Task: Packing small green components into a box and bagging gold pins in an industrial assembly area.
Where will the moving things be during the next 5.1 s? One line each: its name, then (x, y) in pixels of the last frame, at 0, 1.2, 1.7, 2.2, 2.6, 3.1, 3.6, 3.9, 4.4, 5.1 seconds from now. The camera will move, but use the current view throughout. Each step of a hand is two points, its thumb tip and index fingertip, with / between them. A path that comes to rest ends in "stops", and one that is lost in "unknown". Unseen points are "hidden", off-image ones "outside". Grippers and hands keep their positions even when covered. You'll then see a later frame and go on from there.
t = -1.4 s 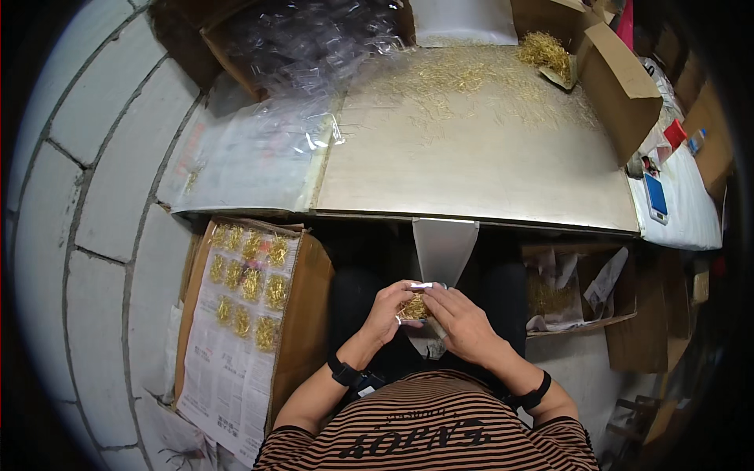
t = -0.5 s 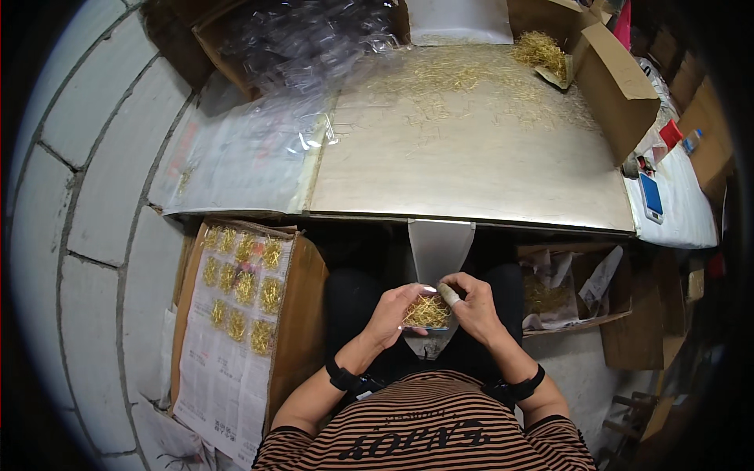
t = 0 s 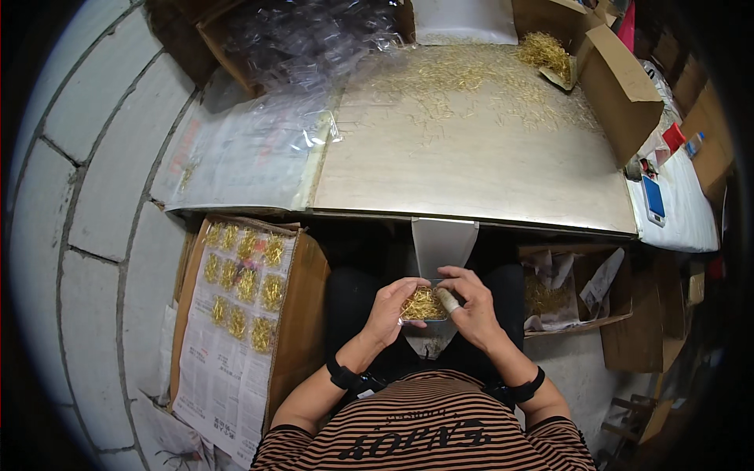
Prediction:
clear plastic pin tray: (424, 303) (411, 292) (349, 299) (312, 304) (193, 296) (207, 307) (213, 298) (211, 299) (208, 301) (205, 303)
left hand: (411, 282)/(428, 284) (407, 289)/(416, 269) (329, 282)/(351, 274) (272, 290)/(295, 280) (180, 297)/(186, 293) (202, 316)/(208, 322) (198, 268)/(197, 268) (208, 265)/(205, 263) (202, 274)/(198, 272) (202, 306)/(204, 307)
right hand: (444, 293)/(444, 285) (428, 309)/(422, 275) (368, 326)/(347, 283) (322, 318)/(299, 274) (400, 279)/(382, 244) (410, 284)/(396, 260) (409, 291)/(395, 270) (421, 295)/(405, 276) (421, 304)/(400, 286) (414, 307)/(398, 291)

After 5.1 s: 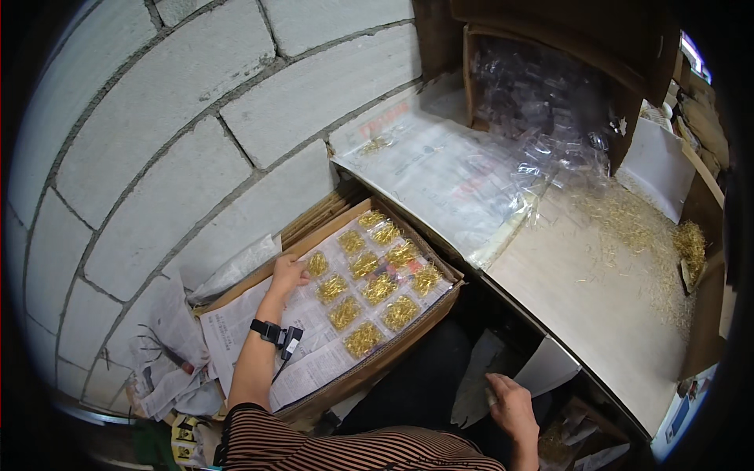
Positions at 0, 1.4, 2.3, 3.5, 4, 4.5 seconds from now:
clear plastic pin tray: hidden (524, 210) (532, 281) (494, 400) (490, 399) (489, 404)
bunch of gold pins: hidden hidden (613, 280) (541, 371) hidden hidden
left hand: (305, 262)/(305, 263) (512, 208)/(510, 186) (539, 262)/(541, 255) (499, 372)/(506, 381) (493, 376)/(499, 388) (494, 379)/(497, 392)
right hand: (493, 397)/(492, 377) (652, 255)/(657, 250) (612, 292)/(625, 277) (562, 383)/(581, 360) (511, 419)/(517, 399) (505, 409)/(519, 389)

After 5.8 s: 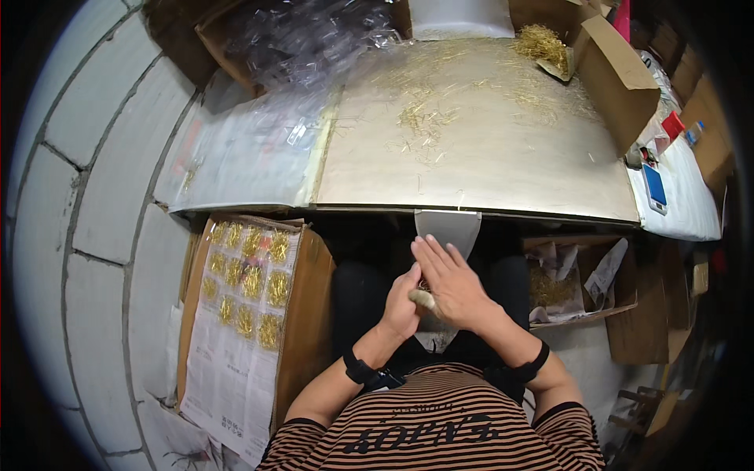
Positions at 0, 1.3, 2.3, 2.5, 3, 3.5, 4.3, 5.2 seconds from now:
clear plastic pin tray: (423, 292) (430, 299) (445, 327) (447, 329) (434, 299) (424, 293) (422, 291) (385, 297)
left hand: (412, 263)/(433, 262) (426, 288)/(430, 280) (421, 283)/(442, 291) (440, 302)/(454, 302) (419, 277)/(433, 279) (416, 277)/(422, 274) (411, 277)/(419, 274) (383, 289)/(385, 284)
right hand: (414, 292)/(419, 247) (454, 284)/(453, 284) (451, 293)/(449, 291) (442, 300)/(441, 292) (447, 283)/(446, 275) (436, 296)/(432, 262) (448, 292)/(446, 262) (440, 196)/(448, 170)

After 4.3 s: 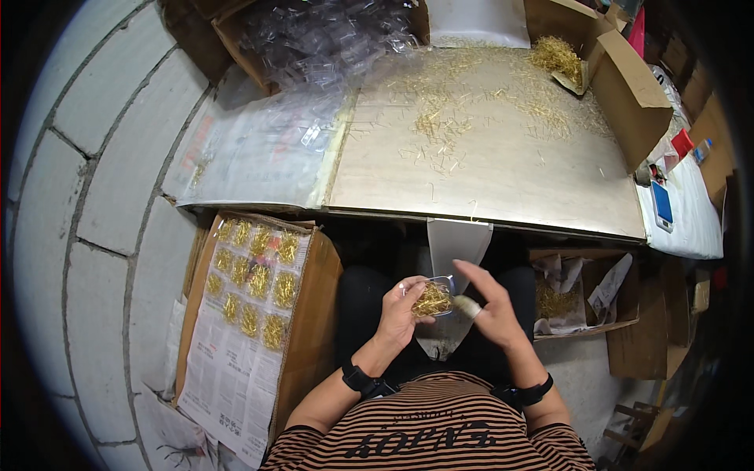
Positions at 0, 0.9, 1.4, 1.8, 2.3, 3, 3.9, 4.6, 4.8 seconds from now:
clear plastic pin tray: (431, 298) (392, 301) (434, 308) (447, 302) (423, 313) (429, 296) (419, 293) (429, 293) (429, 290)
left hand: (420, 283)/(428, 281) (391, 293)/(393, 288) (432, 297)/(435, 292) (436, 293)/(448, 283) (408, 292)/(426, 300) (413, 279)/(427, 277) (400, 272)/(417, 272) stops
right hand: (458, 301)/(457, 270) (454, 204)/(464, 178) (485, 182)/(482, 160) (470, 264)/(460, 239) (477, 313)/(471, 295) (450, 297)/(449, 269) (436, 309)/(432, 275) (444, 279)/(448, 278) (446, 278)/(444, 275)

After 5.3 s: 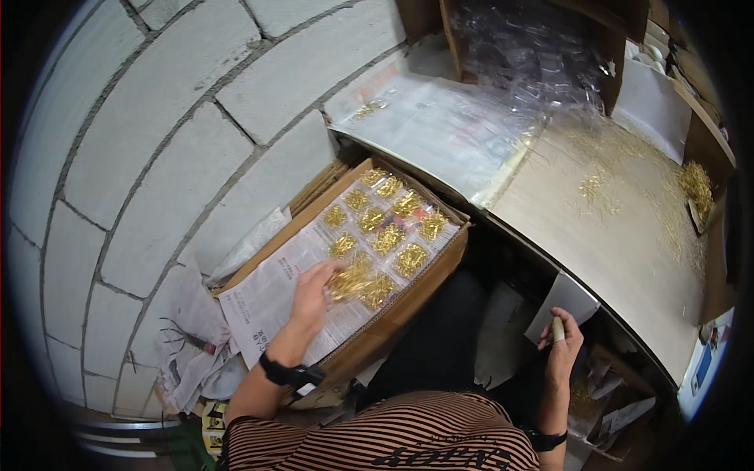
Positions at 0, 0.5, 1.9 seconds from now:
clear plastic pin tray: (350, 279) (338, 322) (370, 320)
left hand: (336, 273)/(349, 272) (323, 316)/(321, 315) (533, 217)/(549, 227)
right hand: (557, 319)/(551, 310) (527, 334)/(522, 327) (604, 237)/(620, 225)

